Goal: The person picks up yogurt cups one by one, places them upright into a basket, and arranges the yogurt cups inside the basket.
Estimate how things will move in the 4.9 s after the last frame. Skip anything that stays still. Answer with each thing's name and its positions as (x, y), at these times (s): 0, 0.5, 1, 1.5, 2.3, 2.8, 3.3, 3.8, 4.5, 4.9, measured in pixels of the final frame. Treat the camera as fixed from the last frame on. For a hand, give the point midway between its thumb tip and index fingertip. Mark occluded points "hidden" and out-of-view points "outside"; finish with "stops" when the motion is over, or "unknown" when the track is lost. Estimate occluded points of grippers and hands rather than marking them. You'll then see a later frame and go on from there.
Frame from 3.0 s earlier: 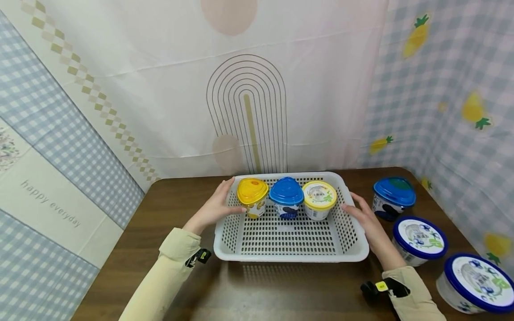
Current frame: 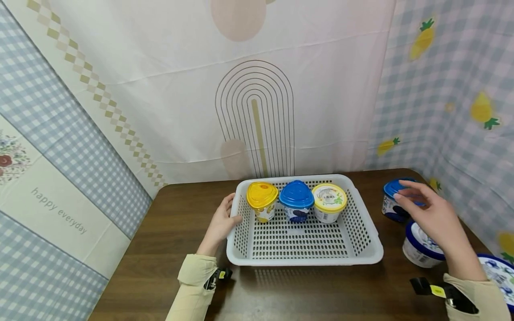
right hand: (398, 189) (413, 183) (414, 187) (413, 191) (414, 193) (410, 193) (408, 193) (408, 193) (402, 187) (402, 187)

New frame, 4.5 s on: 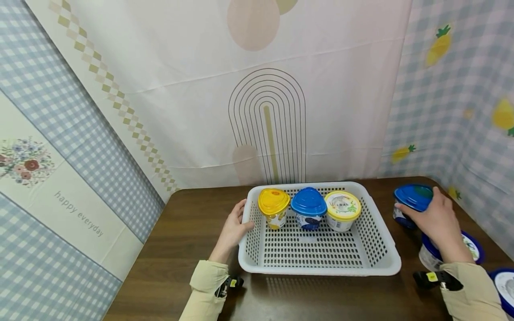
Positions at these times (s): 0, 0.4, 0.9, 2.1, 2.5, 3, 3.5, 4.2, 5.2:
yogurt cup with blue triangular lid: (413, 203) (413, 203) (413, 203) (407, 204) (406, 201) (408, 196) (407, 189) (400, 182) (367, 178)
right hand: (421, 194) (421, 194) (421, 195) (415, 197) (416, 193) (417, 188) (416, 182) (409, 174) (374, 172)

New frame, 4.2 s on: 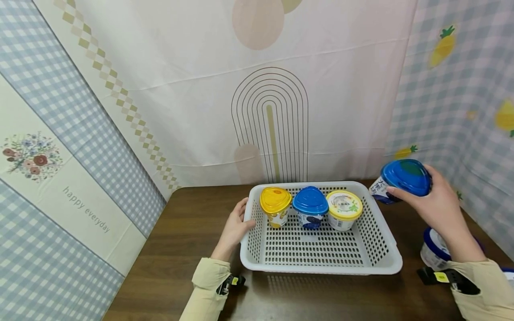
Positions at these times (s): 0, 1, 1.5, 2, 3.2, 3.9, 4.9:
yogurt cup with blue triangular lid: (402, 182) (369, 178) (338, 177) (313, 177) (279, 206) (276, 223) (276, 234)
right hand: (411, 175) (376, 171) (344, 171) (315, 171) (278, 203) (273, 219) (275, 231)

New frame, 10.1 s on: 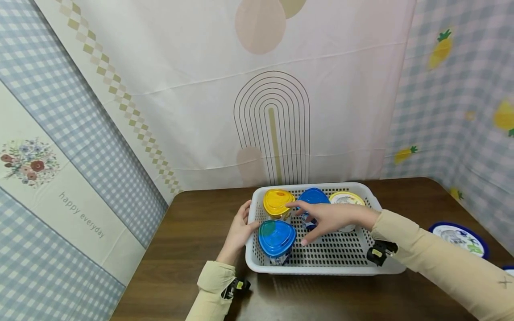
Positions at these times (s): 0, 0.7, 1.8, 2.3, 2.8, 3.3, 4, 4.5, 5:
right hand: (295, 221) (328, 211) (410, 203) (430, 213) (440, 220) (448, 229) (453, 237) (452, 238) (454, 233)

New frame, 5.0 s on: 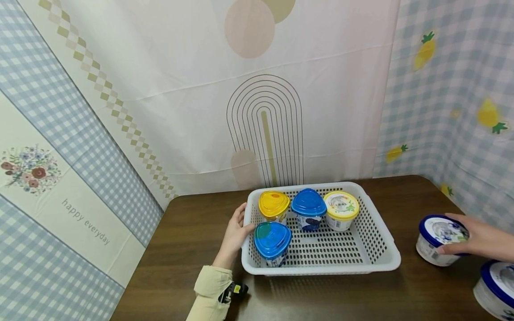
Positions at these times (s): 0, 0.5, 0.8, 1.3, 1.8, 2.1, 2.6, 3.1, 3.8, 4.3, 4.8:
round white yogurt cup with navy-rimmed lid: (442, 240) (445, 225) (445, 221) (426, 208) (402, 201) (386, 202) (365, 205) (350, 208) (338, 213) (329, 221) (316, 228)
right hand: (446, 229) (451, 212) (450, 209) (431, 197) (401, 191) (385, 191) (362, 194) (349, 198) (335, 203) (325, 212) (312, 219)

